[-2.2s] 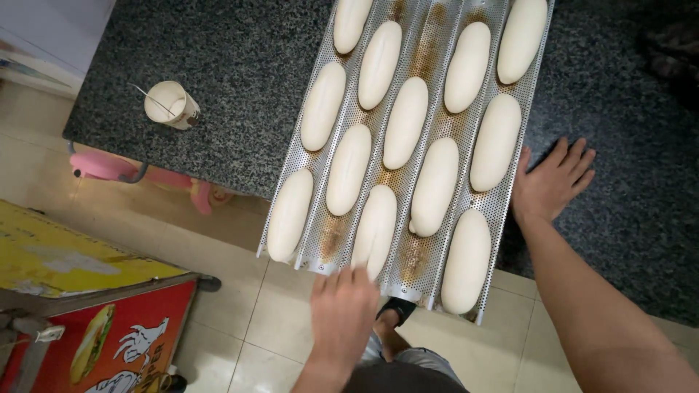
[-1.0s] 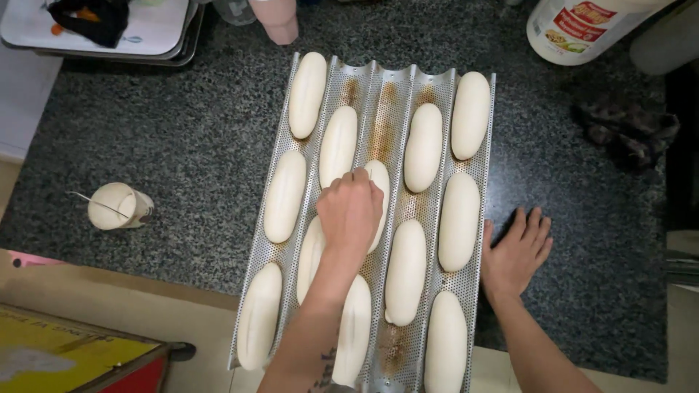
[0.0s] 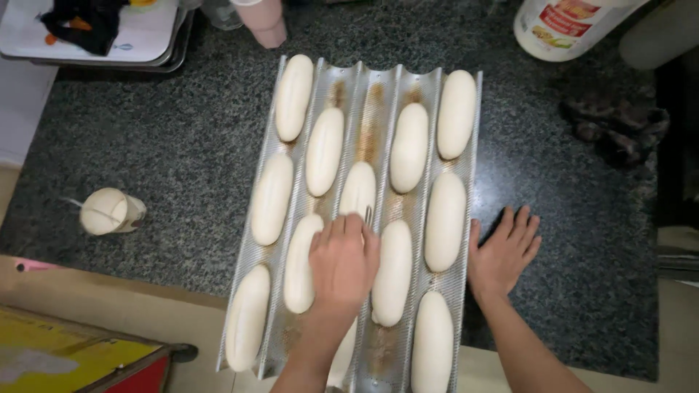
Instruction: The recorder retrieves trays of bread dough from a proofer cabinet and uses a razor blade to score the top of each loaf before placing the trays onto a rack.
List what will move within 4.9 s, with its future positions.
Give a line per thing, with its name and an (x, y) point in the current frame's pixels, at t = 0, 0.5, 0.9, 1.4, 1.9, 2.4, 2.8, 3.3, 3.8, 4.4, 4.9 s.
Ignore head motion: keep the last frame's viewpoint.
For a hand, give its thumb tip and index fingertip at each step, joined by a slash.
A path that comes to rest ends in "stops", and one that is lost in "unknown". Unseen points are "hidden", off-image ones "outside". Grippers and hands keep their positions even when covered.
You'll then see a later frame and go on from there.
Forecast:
small razor blade: (368, 215) (405, 111) (409, 128) (415, 154) (421, 161) (427, 169) (432, 175) hidden hidden (391, 334) (379, 281)
left hand: (363, 229)/(360, 230) (399, 120)/(395, 122) (395, 117)/(395, 119) (412, 167)/(408, 169) (439, 76)/(432, 79) (438, 118)/(435, 122) (428, 189)/(426, 194) (434, 196)/(431, 201) (430, 251)/(429, 253) (390, 357)/(386, 364) (376, 295)/(372, 302)
right hand: (475, 225)/(511, 211) (466, 223)/(502, 208) (463, 223)/(501, 208) (463, 225)/(499, 210) (453, 220)/(491, 204) (454, 218)/(491, 204) (454, 225)/(490, 210) (457, 223)/(493, 210) (459, 230)/(495, 216) (465, 236)/(504, 218) (484, 286)/(500, 259)

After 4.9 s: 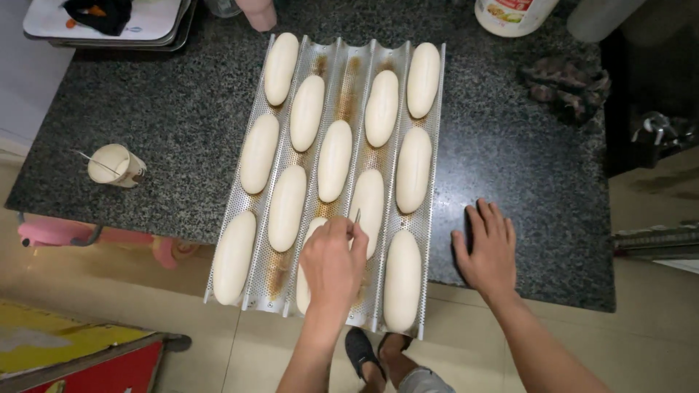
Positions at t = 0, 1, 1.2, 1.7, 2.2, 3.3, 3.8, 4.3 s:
small razor blade: (357, 217) hidden hidden (403, 261) hidden (190, 329) (113, 230) (114, 213)
left hand: (354, 229)/(351, 236) (370, 204)/(366, 205) (364, 272)/(364, 274) (406, 273)/(398, 278) (406, 257)/(405, 261) (192, 347)/(194, 346) (109, 243)/(118, 239) (95, 235)/(104, 234)
right hand: (454, 232)/(468, 208) (458, 231)/(472, 206) (463, 235)/(479, 208) (459, 234)/(473, 211) (457, 232)/(470, 208) (440, 216)/(461, 189) (447, 250)/(456, 242) (447, 272)/(439, 275)

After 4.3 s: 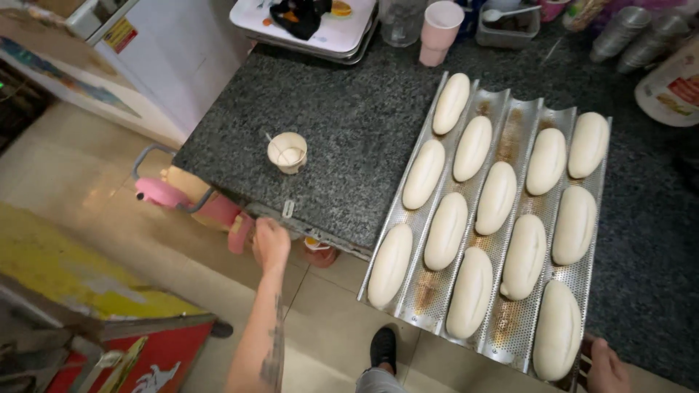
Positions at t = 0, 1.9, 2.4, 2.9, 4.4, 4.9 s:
perforated metal baguette tray with dough loaves: (495, 204) outside outside hidden hidden hidden
right hand: (601, 342)/(582, 343) outside unknown

